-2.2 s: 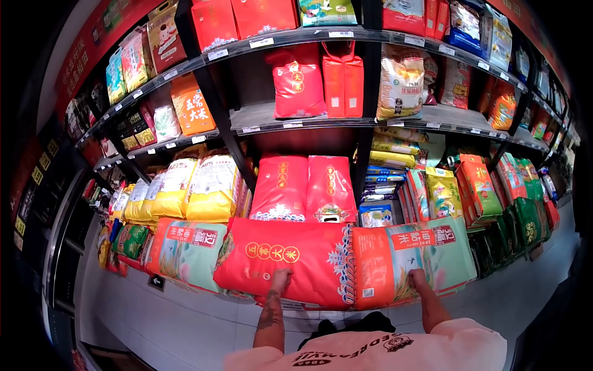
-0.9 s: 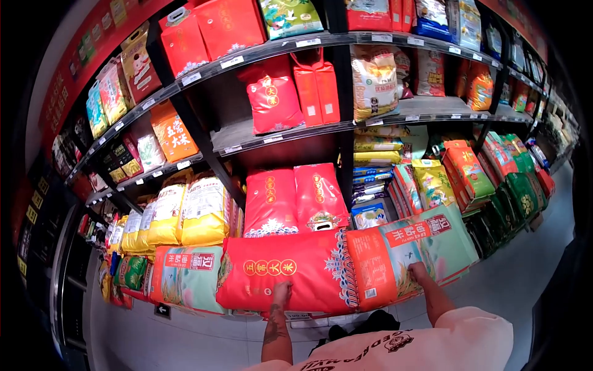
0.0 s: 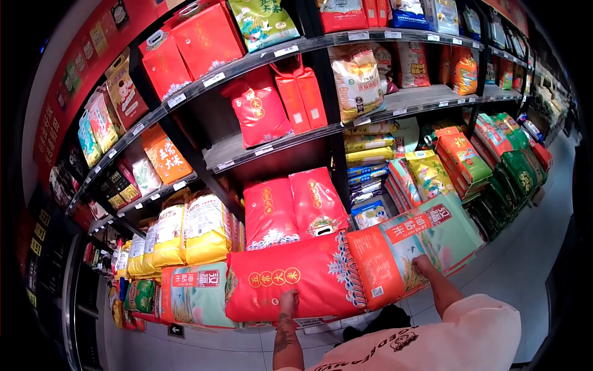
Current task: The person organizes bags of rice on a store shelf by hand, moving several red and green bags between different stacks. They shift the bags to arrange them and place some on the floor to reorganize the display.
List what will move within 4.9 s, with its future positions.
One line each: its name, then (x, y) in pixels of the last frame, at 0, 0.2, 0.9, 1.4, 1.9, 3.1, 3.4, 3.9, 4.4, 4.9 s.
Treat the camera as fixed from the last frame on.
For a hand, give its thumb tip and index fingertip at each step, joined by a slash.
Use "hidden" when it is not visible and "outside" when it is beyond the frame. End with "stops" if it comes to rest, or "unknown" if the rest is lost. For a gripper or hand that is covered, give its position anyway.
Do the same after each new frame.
right hand: (413, 267)/(411, 265) (412, 265)/(413, 266) (413, 267)/(411, 266) (411, 264)/(415, 266) (413, 268)/(412, 267) (413, 266)/(410, 265) (410, 267)/(409, 264) (409, 274)/(411, 274) (419, 270)/(420, 271) (423, 262)/(429, 256)

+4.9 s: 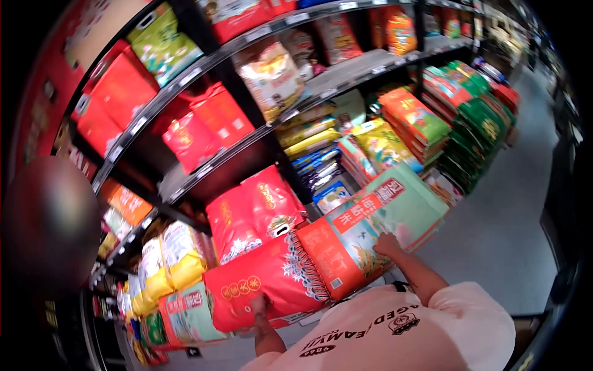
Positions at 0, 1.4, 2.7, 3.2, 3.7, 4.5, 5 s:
left hand: (265, 296)/(268, 299) (268, 305)/(240, 305) (269, 306)/(256, 305) (270, 305)/(256, 303) (270, 303)/(255, 301) stops
right hand: (375, 247)/(383, 239) (369, 260)/(375, 246) (358, 269)/(372, 251) (357, 270)/(371, 250) (357, 268)/(371, 249) (365, 272)/(372, 251) (369, 274)/(374, 253)

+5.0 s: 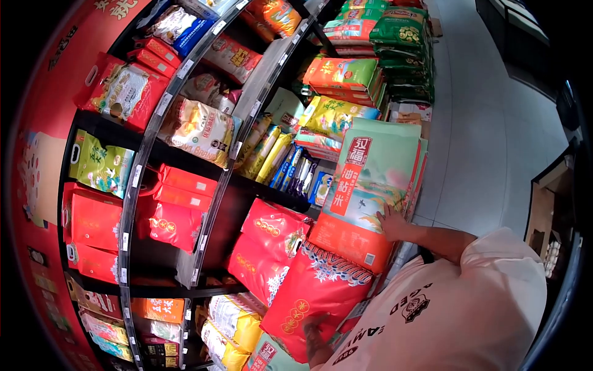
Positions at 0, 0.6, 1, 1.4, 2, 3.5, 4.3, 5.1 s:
right hand: (390, 233)/(380, 212) (386, 235)/(378, 212) (382, 236)/(377, 212) (382, 238)/(375, 214) (374, 238)/(372, 218) (374, 238)/(370, 219) (377, 236)/(372, 219) (377, 236)/(377, 217)

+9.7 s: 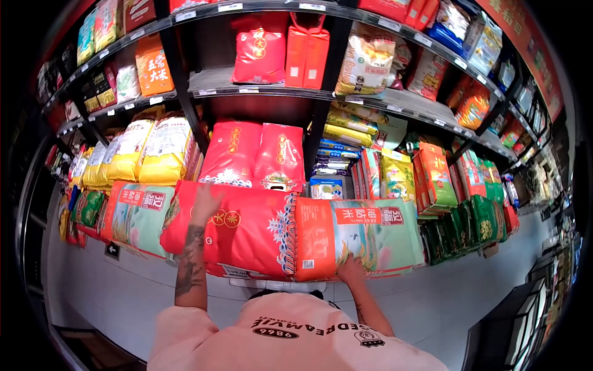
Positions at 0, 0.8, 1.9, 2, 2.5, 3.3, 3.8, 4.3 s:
left hand: (222, 194)/(211, 182) (236, 241)/(202, 221) unknown

